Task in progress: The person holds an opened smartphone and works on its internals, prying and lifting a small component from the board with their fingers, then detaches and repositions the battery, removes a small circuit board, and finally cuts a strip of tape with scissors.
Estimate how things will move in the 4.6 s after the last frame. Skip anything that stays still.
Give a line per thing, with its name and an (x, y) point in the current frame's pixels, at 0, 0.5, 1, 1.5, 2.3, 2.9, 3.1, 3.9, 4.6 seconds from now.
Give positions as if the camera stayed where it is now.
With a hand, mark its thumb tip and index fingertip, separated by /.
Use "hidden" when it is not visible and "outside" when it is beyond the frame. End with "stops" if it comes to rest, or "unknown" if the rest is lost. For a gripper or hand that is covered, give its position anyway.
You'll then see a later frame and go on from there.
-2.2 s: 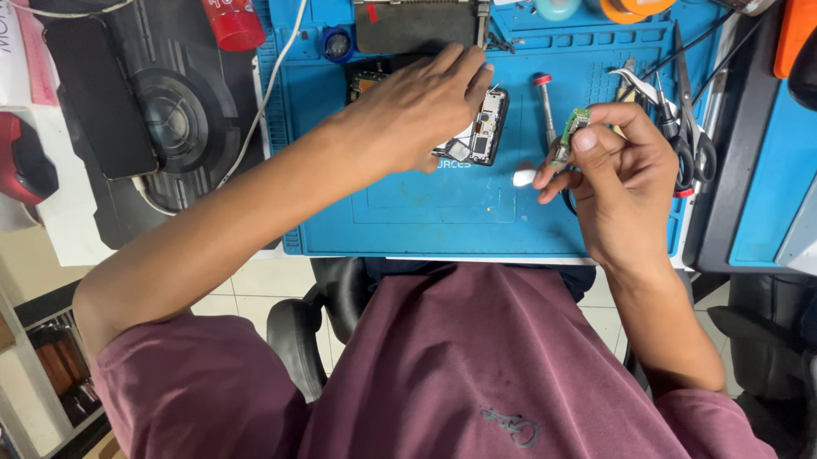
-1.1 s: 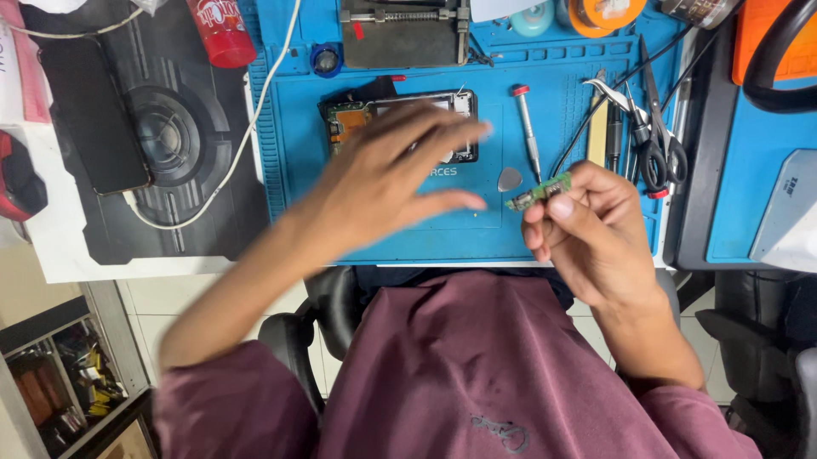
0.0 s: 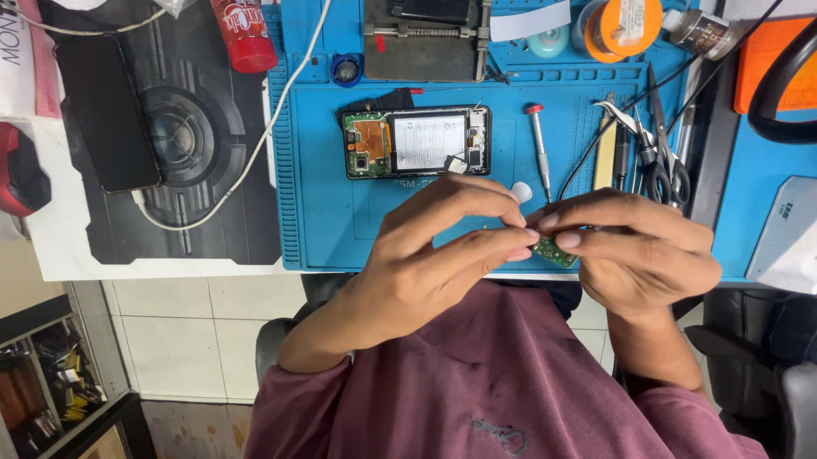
small green circuit board: (550, 249) (543, 268) (555, 262) (566, 214) (625, 187) (620, 183) (623, 184) (615, 182) (582, 158)
left hand: (522, 257)/(530, 234) (527, 273)/(517, 250) (532, 277)/(517, 263) (500, 199)/(485, 185) (474, 145)/(471, 144) (456, 149)/(460, 149) (466, 140)/(472, 141) (478, 117)/(464, 116) (497, 142)/(491, 134)
right hand: (570, 238)/(569, 227) (553, 259)/(556, 247) (569, 248)/(570, 235) (582, 217)/(583, 231) (646, 197)/(637, 210) (639, 189)/(633, 200) (640, 189)/(636, 201) (633, 187)/(631, 197) (595, 159)/(597, 159)

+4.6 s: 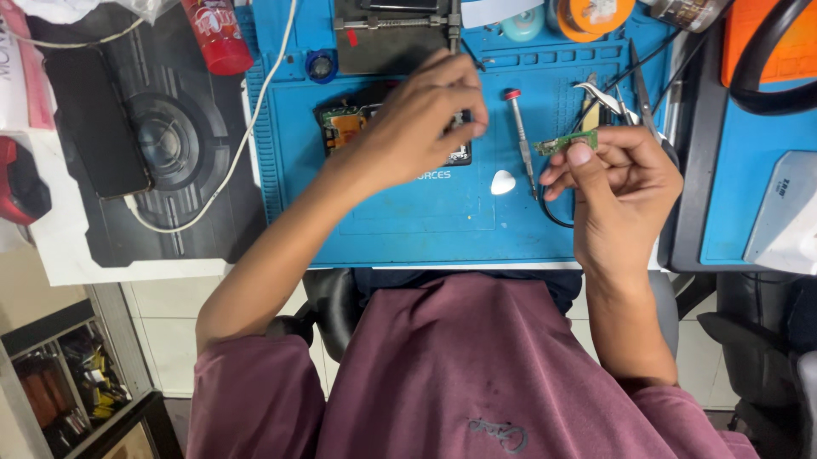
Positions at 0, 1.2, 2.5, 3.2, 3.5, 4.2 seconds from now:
small green circuit board: (567, 143) (543, 81) (541, 182) (546, 249) (552, 260) (554, 269)
left hand: (483, 131)/(476, 123) (397, 178)/(401, 81) (395, 175)/(401, 82) (523, 263)/(500, 219) (520, 262)/(500, 228) (522, 269)/(506, 250)
right hand: (580, 143)/(582, 143) (510, 124)/(528, 79) (548, 196)/(578, 164) (552, 253)/(575, 231) (563, 281)/(580, 244) (569, 233)/(576, 243)

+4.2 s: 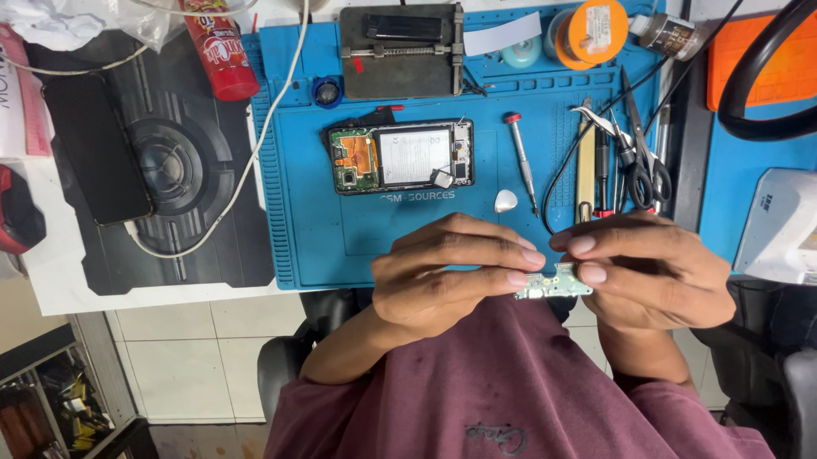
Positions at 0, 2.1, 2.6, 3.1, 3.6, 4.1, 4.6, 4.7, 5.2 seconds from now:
small green circuit board: (554, 283) hidden (468, 220) stops
roll of masking tape: hidden hidden hidden (594, 174) (476, 236) (455, 262) (463, 264) (464, 261) (480, 216)

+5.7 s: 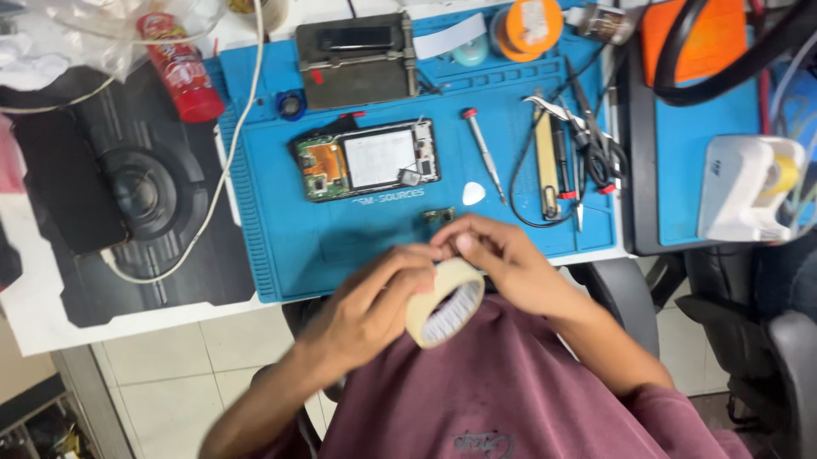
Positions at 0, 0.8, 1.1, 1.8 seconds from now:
roll of masking tape: (446, 303) (470, 372) (469, 369) (436, 277)
black-handled scissors: (594, 134) (597, 148) (596, 143) (596, 268)
left hand: (419, 289)/(424, 278) (452, 339)/(437, 328) (439, 335)/(432, 344) (428, 232)/(414, 211)
right hand: (457, 238)/(435, 244) (602, 170)/(605, 152) (602, 173)/(617, 126) (624, 319)/(593, 241)

